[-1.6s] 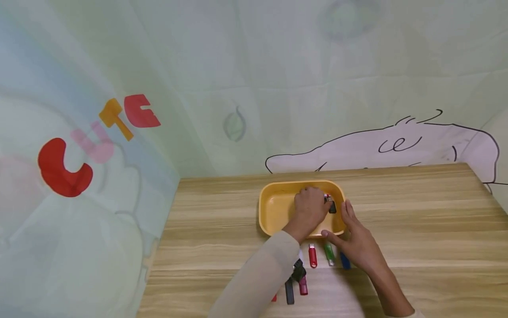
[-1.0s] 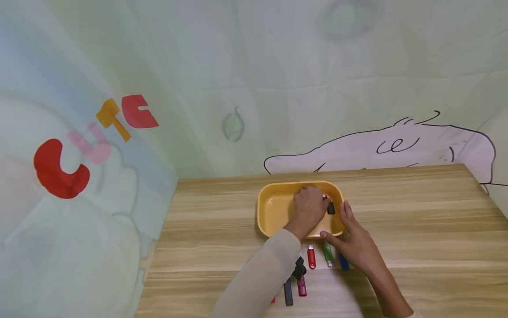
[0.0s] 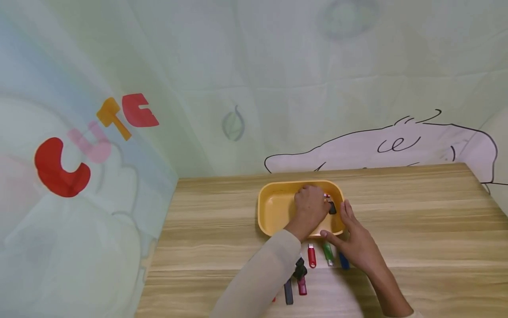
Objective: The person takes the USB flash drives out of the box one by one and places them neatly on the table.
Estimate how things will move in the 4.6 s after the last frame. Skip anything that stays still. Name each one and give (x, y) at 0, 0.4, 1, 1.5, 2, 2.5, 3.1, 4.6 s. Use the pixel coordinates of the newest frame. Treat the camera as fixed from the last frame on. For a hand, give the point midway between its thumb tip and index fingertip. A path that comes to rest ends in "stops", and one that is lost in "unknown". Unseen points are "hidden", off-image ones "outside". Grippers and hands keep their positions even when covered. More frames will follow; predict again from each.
dark gray USB flash drive: hidden hidden hidden hidden hidden (321, 226) (319, 237) (317, 277)
left hand: (310, 200) (310, 201) (311, 203) (312, 205) (312, 208) (313, 217) (308, 230) (308, 269)

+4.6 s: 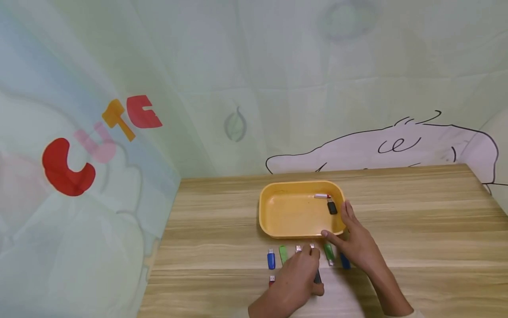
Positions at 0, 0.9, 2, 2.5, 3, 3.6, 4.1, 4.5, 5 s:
dark gray USB flash drive: (317, 276) (320, 289) (321, 293) (319, 284) stops
left hand: (309, 269) (310, 282) (312, 286) (311, 271) (309, 246) (309, 230) (312, 220) (314, 213) (316, 209)

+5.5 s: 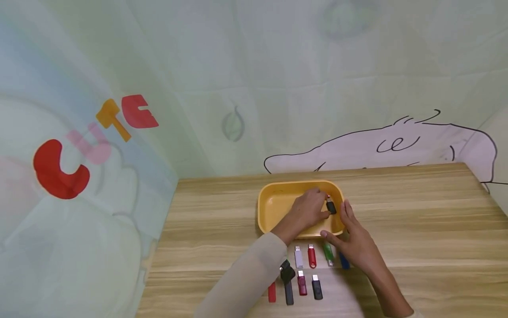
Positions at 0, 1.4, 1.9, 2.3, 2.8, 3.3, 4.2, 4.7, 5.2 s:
black USB flash drive: (330, 206) (330, 206) (324, 208) (321, 209) (320, 213) (318, 217) (321, 236) (324, 249) (328, 262)
left hand: (317, 206) (317, 209) (312, 211) (309, 210) (308, 212) (307, 217) (308, 236) (312, 248) (316, 261)

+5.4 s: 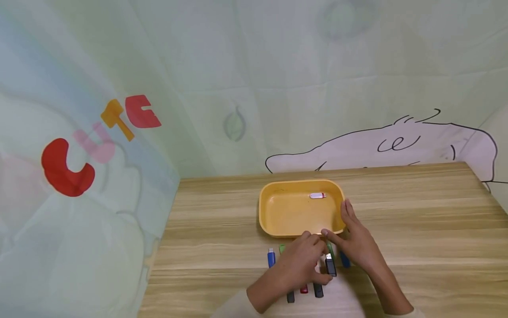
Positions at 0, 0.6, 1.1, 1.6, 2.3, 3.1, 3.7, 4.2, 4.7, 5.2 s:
black USB flash drive: (330, 265) (334, 278) (335, 282) stops
left hand: (318, 264) (322, 277) (322, 279) (321, 281) (322, 281) (320, 261) (315, 234) (313, 219) (310, 207) (307, 200)

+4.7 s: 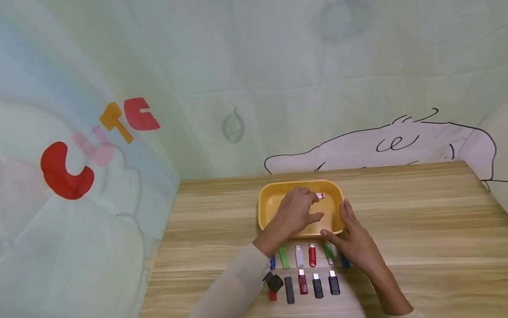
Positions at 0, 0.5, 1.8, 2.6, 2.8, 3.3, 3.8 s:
white and red USB flash drive: (318, 195) (318, 195) (319, 197) (320, 201) (320, 203) (318, 207) (318, 208)

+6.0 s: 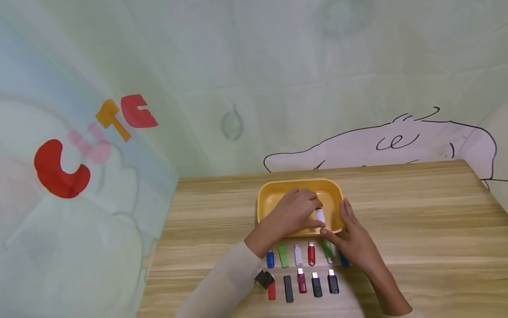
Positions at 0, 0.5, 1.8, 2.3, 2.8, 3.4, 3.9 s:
white and red USB flash drive: (320, 216) (320, 222) (326, 251) (334, 266) (344, 278) (349, 286) (350, 287)
left hand: (312, 216) (313, 223) (319, 250) (326, 266) (335, 276) (339, 283) (340, 284)

